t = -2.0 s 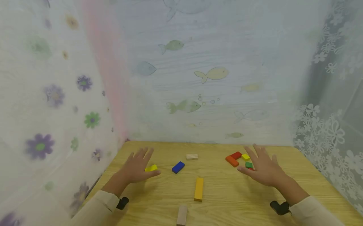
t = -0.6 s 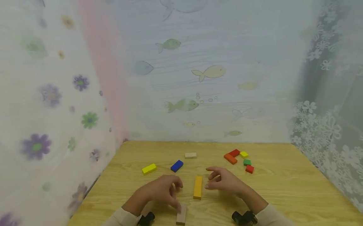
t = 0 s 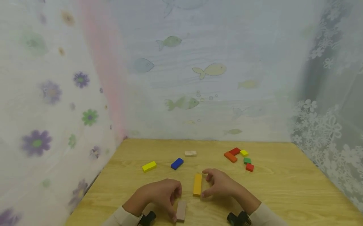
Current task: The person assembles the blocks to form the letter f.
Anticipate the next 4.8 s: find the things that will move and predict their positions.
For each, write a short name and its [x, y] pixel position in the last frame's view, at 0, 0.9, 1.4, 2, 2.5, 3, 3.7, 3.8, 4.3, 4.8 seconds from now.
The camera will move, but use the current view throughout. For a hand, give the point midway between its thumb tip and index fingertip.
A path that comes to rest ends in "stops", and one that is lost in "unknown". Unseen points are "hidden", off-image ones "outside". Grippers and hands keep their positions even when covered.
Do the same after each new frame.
plain wooden block: [181, 211] [183, 209] [187, 208] [193, 207] [195, 206] [195, 206] [197, 205] stops
left hand: [177, 206] [178, 206] [182, 206] [188, 207] [191, 206] [192, 206] [194, 206] stops

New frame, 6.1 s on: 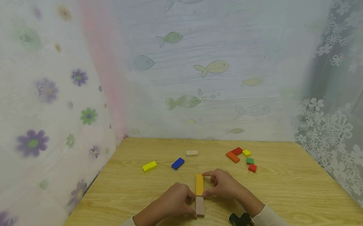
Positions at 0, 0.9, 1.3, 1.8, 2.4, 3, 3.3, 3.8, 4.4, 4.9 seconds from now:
left hand: [196, 208] [196, 208] [196, 207] [196, 208] [189, 193] [179, 171] [175, 164] stops

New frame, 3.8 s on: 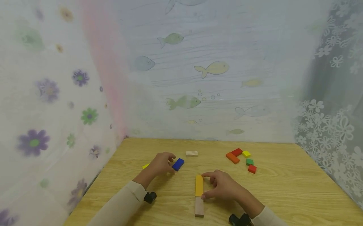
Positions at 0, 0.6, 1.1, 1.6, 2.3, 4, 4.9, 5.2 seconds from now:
blue block: [178, 164] [179, 165] [180, 165] [183, 164] [191, 165] [198, 168] stops
left hand: [175, 165] [176, 164] [177, 164] [179, 164] [188, 165] [195, 166] stops

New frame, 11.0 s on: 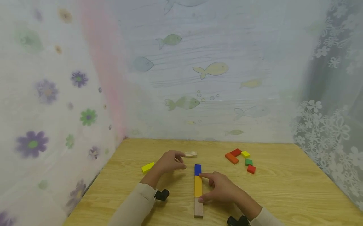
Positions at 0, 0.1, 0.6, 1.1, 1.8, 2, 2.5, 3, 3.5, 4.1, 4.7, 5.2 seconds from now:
bright yellow rectangular block: [148, 167] [148, 167] [148, 167] [148, 167] [149, 167] [149, 167] [149, 167] [149, 167] [152, 165] [166, 161] [175, 163] [180, 164]
left hand: [184, 161] [180, 159] [152, 156] [146, 163] [147, 169] [147, 169] [147, 169] [148, 168] [151, 164] [164, 161] [174, 163] [179, 164]

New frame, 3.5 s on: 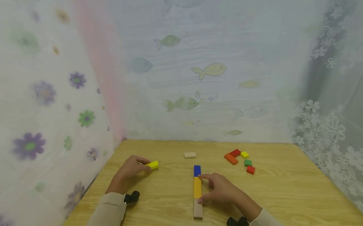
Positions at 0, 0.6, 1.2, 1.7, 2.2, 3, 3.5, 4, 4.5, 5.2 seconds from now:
bright yellow rectangular block: [151, 166] [165, 162] [174, 164] [179, 165] [184, 167] [186, 168] stops
left hand: [150, 165] [163, 162] [173, 164] [178, 165] [182, 166] [185, 167] [185, 168] [186, 168] [186, 168] [181, 167]

